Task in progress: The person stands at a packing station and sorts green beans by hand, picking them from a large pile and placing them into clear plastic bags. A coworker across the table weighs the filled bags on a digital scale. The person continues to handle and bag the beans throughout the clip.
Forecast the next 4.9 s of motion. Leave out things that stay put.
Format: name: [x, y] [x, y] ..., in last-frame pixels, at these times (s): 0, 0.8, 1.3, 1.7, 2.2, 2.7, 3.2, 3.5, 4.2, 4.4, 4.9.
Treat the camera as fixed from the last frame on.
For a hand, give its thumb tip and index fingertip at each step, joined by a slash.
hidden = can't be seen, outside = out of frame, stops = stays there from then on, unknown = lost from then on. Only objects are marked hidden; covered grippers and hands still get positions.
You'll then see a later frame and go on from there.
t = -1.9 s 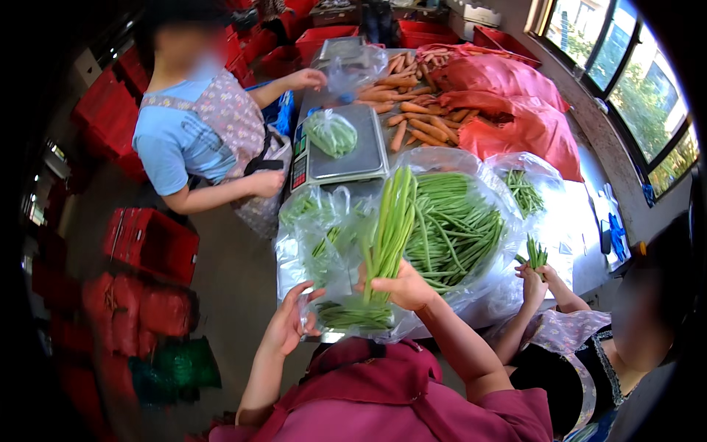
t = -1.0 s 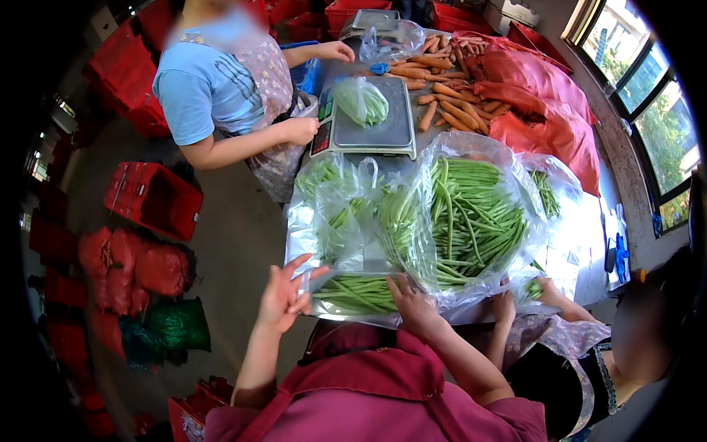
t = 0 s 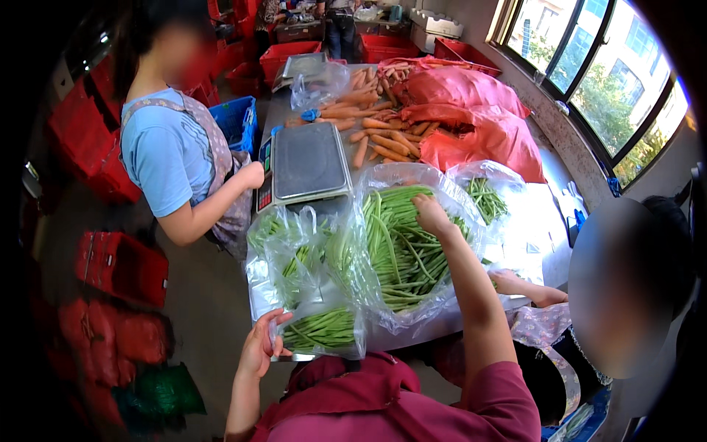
clear plastic bag for beans: [321, 328] [321, 328] [321, 329] [321, 330] [322, 330] [323, 327] [323, 327] [323, 327] [316, 331] [312, 334] [310, 341]
bunch of green beans: hidden hidden hidden hidden [405, 195] [426, 201] [427, 223] [406, 240] [354, 276] [349, 282] [300, 333]
right hand: [420, 215]/[414, 200] [411, 223]/[411, 194] [411, 225]/[414, 194] [410, 225]/[415, 197] [411, 226]/[418, 211] [437, 218]/[439, 216] [433, 242]/[427, 233] [405, 272]/[395, 251] [377, 316]/[353, 312] [371, 320]/[357, 318] [320, 347]/[298, 328]

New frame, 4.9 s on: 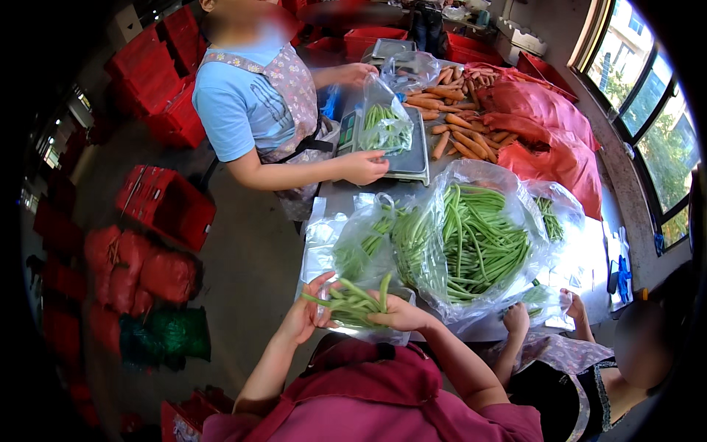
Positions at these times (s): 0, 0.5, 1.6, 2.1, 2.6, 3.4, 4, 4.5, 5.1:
clear plastic bag for beans: [362, 313] [361, 308] [380, 307] [384, 297] [376, 291] [423, 156] [464, 152] [459, 172] [452, 165]
left hand: [304, 281]/[331, 274] [274, 273]/[315, 265] [355, 301]/[368, 289] [389, 314]/[400, 312] [382, 304]/[398, 300] [434, 10]/[477, 24] [484, 113]/[487, 115] [470, 146]/[466, 144] [347, 297]/[343, 282]
right hand: [369, 321]/[353, 298] [399, 331]/[391, 294] [410, 319]/[421, 299] [409, 323]/[421, 325] [388, 324]/[394, 320] [428, 333]/[430, 318] [486, 310]/[492, 292] [426, 341]/[430, 323] [403, 353]/[402, 334]

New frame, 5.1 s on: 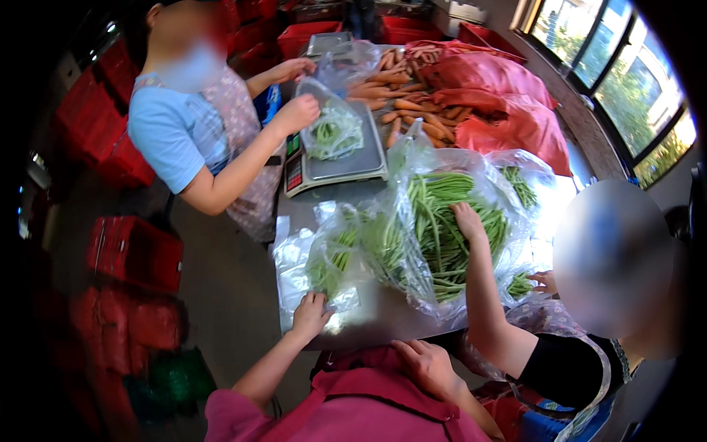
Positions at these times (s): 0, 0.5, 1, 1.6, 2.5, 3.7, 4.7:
clear plastic bag for beans: [329, 294] [321, 296] [343, 319] [365, 304] [366, 327] [356, 334] [362, 338]
left hand: [332, 313]/[324, 299] [308, 297]/[306, 296] [352, 312]/[352, 312] [344, 315]/[350, 307] [386, 346]/[390, 337] [308, 316]/[310, 303] [316, 332]/[316, 318]
right hand: [404, 362]/[398, 344] [385, 363]/[377, 346] [364, 320]/[354, 329] [386, 348]/[389, 323] [374, 339]/[386, 337] [446, 239]/[453, 231] [381, 217]/[424, 189]

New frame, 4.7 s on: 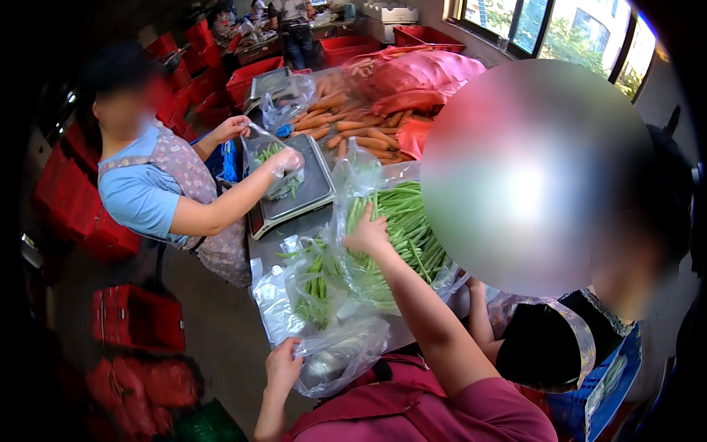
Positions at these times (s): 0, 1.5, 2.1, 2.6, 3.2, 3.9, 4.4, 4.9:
clear plastic bag for beans: [338, 354] [342, 355] [364, 363] [379, 359] stops
bunch of green beans: hidden [422, 233] [426, 218] [400, 228] [377, 237] [357, 244] [369, 258] [367, 265]
left hand: [301, 356]/[298, 343] [308, 353]/[306, 340] [343, 355]/[332, 321] [357, 310]/[348, 280] [332, 306]/[336, 288] [309, 295]/[309, 269] [346, 327]/[308, 290] [390, 365]/[326, 313]
right hand: [341, 239]/[376, 204] [420, 231]/[413, 219] [432, 213]/[421, 189] [419, 218]/[395, 177] [395, 220]/[379, 184] [364, 245]/[351, 207] [385, 255]/[348, 215] [387, 264]/[346, 219]

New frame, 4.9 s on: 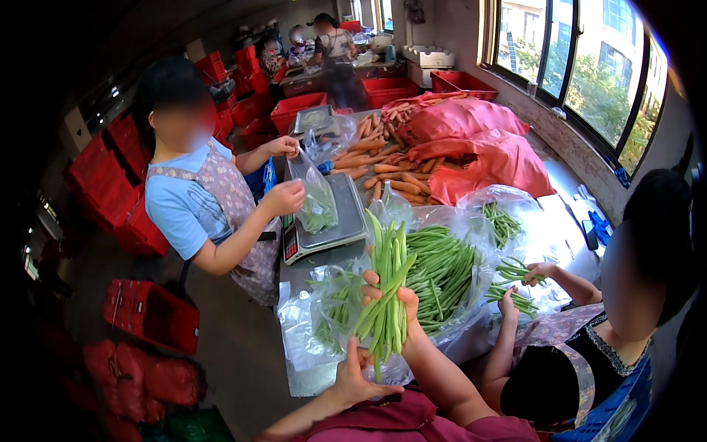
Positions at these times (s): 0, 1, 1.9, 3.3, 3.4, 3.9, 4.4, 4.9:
clear plastic bag for beans: [384, 369] [378, 383] [352, 376] [387, 364] [389, 365] [376, 366] [363, 363] [355, 365]
bunch of green beans: [387, 293] [390, 302] [403, 307] [410, 304] [412, 305] [418, 304] [410, 297] [338, 365]
left hand: [397, 389]/[345, 334] [355, 401]/[348, 342] [345, 371]/[342, 359] [384, 352]/[386, 340] [384, 349]/[384, 341] [348, 345]/[344, 338] [336, 342]/[339, 344] [323, 347]/[326, 345]
right hand: [403, 292]/[372, 252] [405, 316]/[359, 279] [429, 328]/[370, 289] [407, 305]/[399, 289] [409, 305]/[401, 290] [417, 303]/[413, 288] [394, 308]/[398, 292] [355, 370]/[336, 350]

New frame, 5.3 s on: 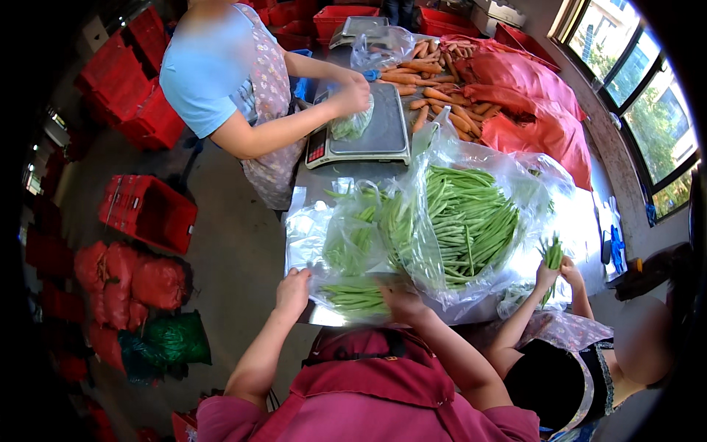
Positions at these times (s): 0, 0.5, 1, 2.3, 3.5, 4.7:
clear plastic bag for beans: [353, 299] [361, 304] [368, 303] [372, 306] [363, 305] [363, 305]
bunch of green beans: [356, 297] [361, 301] stops
single green bean: hidden hidden hidden hidden [411, 270] [313, 215]
left hand: [304, 282]/[308, 275] [318, 279]/[325, 267] [335, 293]/[345, 283] [352, 298]/[362, 288] [367, 287]/[378, 278] [332, 256]/[320, 241]
right hand: [381, 314]/[376, 278] [400, 338]/[393, 288] [420, 269]/[434, 237] [432, 251]/[439, 218] [424, 263]/[418, 268] [453, 260]/[464, 232]

